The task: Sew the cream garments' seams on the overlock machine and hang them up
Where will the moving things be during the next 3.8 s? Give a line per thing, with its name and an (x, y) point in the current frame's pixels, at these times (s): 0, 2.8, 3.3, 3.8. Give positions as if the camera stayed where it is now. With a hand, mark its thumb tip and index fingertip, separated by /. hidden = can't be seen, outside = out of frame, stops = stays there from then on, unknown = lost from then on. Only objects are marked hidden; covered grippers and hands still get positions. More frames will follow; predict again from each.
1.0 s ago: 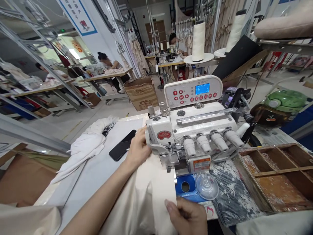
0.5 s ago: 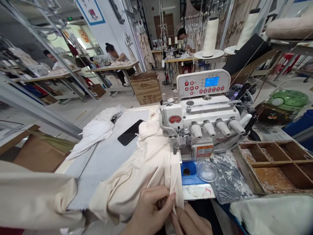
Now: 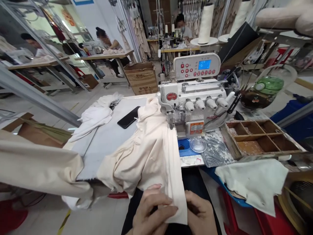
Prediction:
cream garment: (147, 160) (140, 131) (135, 190) outside
left hand: (168, 215)/(175, 215) (164, 17)/(192, 57) unknown
right hand: (169, 210)/(169, 212) (158, 133)/(161, 127) unknown

